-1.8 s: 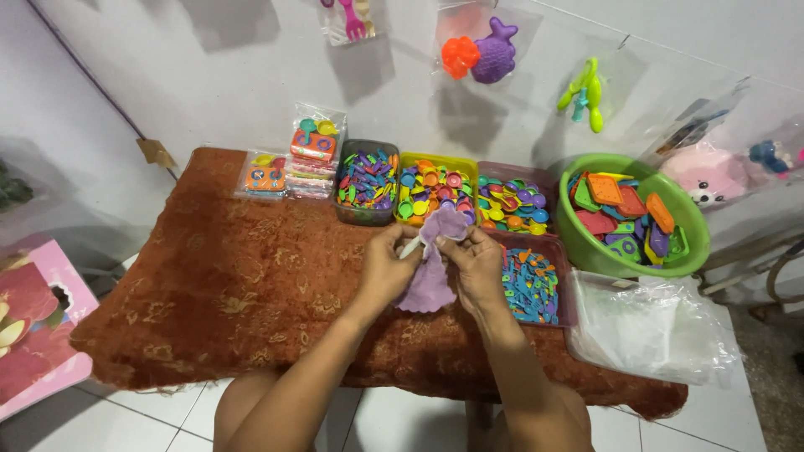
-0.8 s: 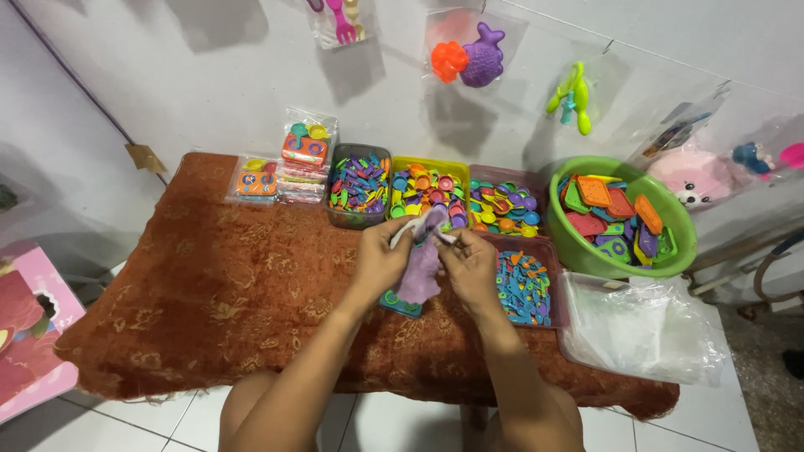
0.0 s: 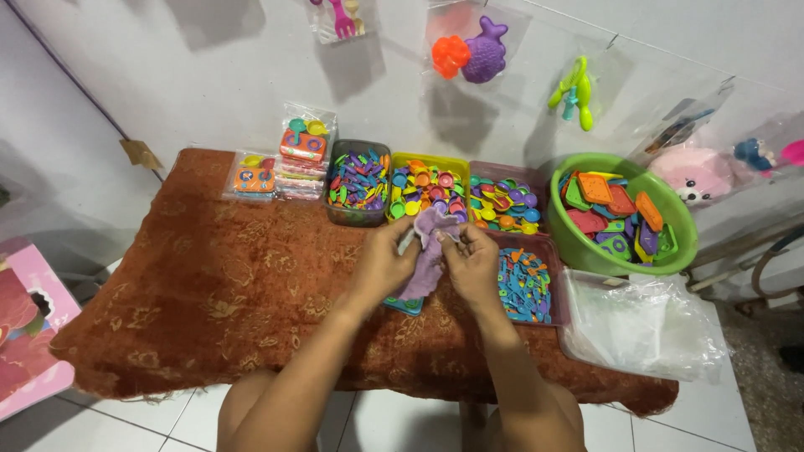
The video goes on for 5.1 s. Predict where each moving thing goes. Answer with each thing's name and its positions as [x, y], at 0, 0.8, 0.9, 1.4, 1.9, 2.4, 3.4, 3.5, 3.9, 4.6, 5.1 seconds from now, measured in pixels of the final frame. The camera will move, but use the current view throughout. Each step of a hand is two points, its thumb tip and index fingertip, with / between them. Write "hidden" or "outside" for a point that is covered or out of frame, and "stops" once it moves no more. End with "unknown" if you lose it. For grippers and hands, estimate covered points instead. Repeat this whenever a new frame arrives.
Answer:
teal toy frying pan: hidden hidden hidden hidden [433, 219] [429, 223] [420, 231] [421, 230] [423, 232] [425, 235] hidden
left hand: [415, 246]/[425, 227] [418, 238]/[421, 229] [415, 235]/[423, 227] [415, 228]/[409, 217] [427, 233]/[427, 210] [417, 244]/[426, 223] [413, 222]/[412, 219] [414, 219]/[411, 220] [417, 226]/[423, 200] [412, 232]/[423, 223] [423, 226]/[415, 216]
right hand: [442, 235]/[443, 236] [435, 237]/[441, 238] [438, 236]/[440, 242] [428, 235]/[433, 239] [438, 233]/[438, 236] [430, 247]/[443, 255] [437, 240]/[439, 246] [439, 238]/[445, 246] [436, 233]/[438, 238] [445, 239]/[445, 244] [431, 238]/[438, 241]

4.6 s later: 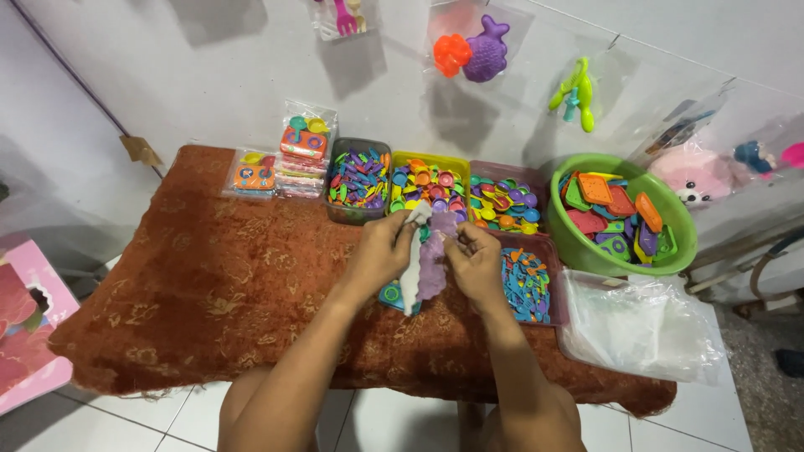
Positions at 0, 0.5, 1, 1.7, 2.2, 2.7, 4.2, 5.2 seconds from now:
purple and white cloth: [425, 256] [417, 252] [416, 254] [427, 244] [420, 223] [426, 218] [339, 202] [376, 217]
teal toy frying pan: [425, 234] hidden hidden hidden hidden [429, 224] [414, 278] [414, 278]
left hand: [411, 231]/[422, 222] [422, 225]/[414, 215] [411, 226]/[407, 210] [407, 248]/[424, 236] [411, 237]/[421, 214] [415, 234]/[417, 210] [318, 207]/[323, 194] [339, 194]/[364, 189]
right hand: [444, 238]/[445, 243] [430, 237]/[437, 240] [433, 237]/[433, 234] [434, 248]/[429, 246] [422, 242]/[423, 243] [433, 236]/[433, 236] [417, 215]/[412, 203] [395, 230]/[402, 200]

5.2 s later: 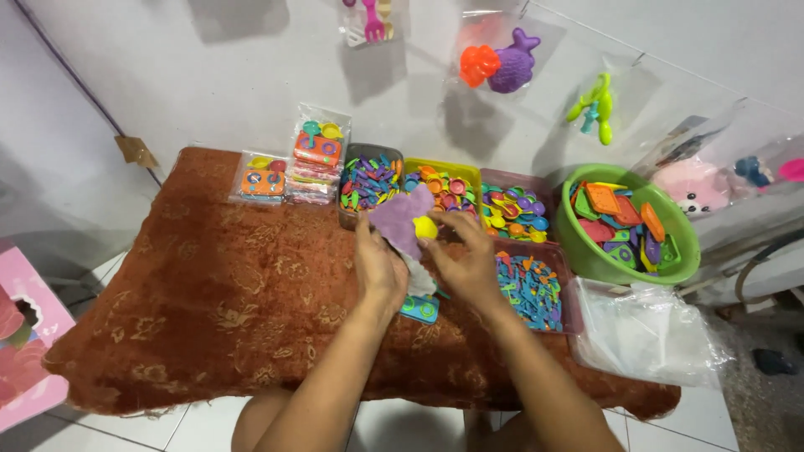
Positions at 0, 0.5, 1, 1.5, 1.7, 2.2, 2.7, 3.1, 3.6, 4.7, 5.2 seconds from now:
purple and white cloth: [402, 230] [438, 242] [443, 242] [439, 242] [445, 238] [432, 237] [438, 242] [441, 239] [439, 241] stops
yellow toy pan: [426, 227] [440, 222] [439, 220] [447, 231] [439, 226] [431, 227] [438, 229] [443, 230] hidden hidden hidden
left hand: [366, 206]/[389, 201] [421, 226]/[421, 215] [426, 223]/[421, 212] [432, 226]/[432, 217] [425, 221]/[427, 210] [430, 225]/[428, 220] [438, 225]/[428, 227] [438, 228]/[435, 229] [434, 233]/[434, 220] [435, 228]/[428, 224] [431, 229]/[430, 226]
right hand: [422, 242]/[430, 213] [480, 228]/[469, 215] [469, 239]/[469, 214] [442, 245]/[450, 215] [468, 231]/[470, 203] [445, 250]/[442, 230] [442, 245]/[442, 240] [452, 240]/[453, 242] [452, 231]/[444, 225] [438, 245]/[440, 237] [443, 237]/[440, 231]

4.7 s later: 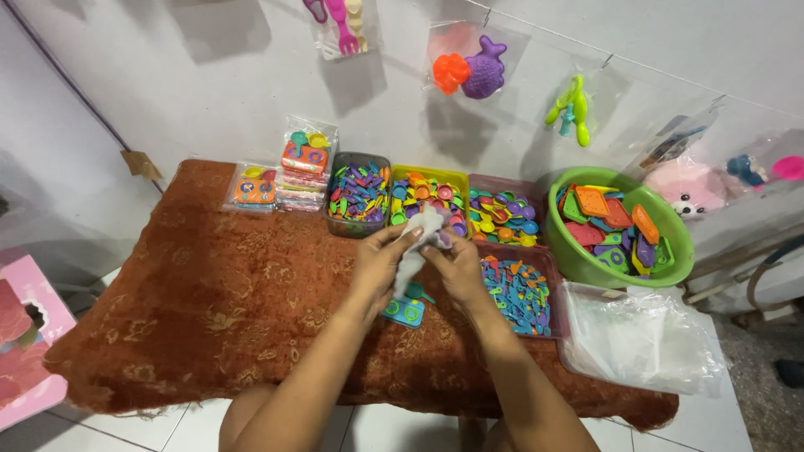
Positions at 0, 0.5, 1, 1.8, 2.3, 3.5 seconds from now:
purple and white cloth: [418, 244] [417, 246] [425, 224] [417, 224] [422, 253] [396, 238]
yellow toy pan: hidden hidden hidden [418, 229] [418, 224] [402, 236]
left hand: [416, 232]/[412, 229] [413, 234]/[413, 231] [400, 229]/[392, 212] [418, 228]/[413, 230] [418, 235]/[413, 217] [398, 220]/[405, 240]
right hand: [419, 249]/[421, 242] [423, 242]/[421, 236] [424, 242]/[428, 233] [410, 258]/[419, 243] [422, 263]/[420, 231] [382, 284]/[405, 245]

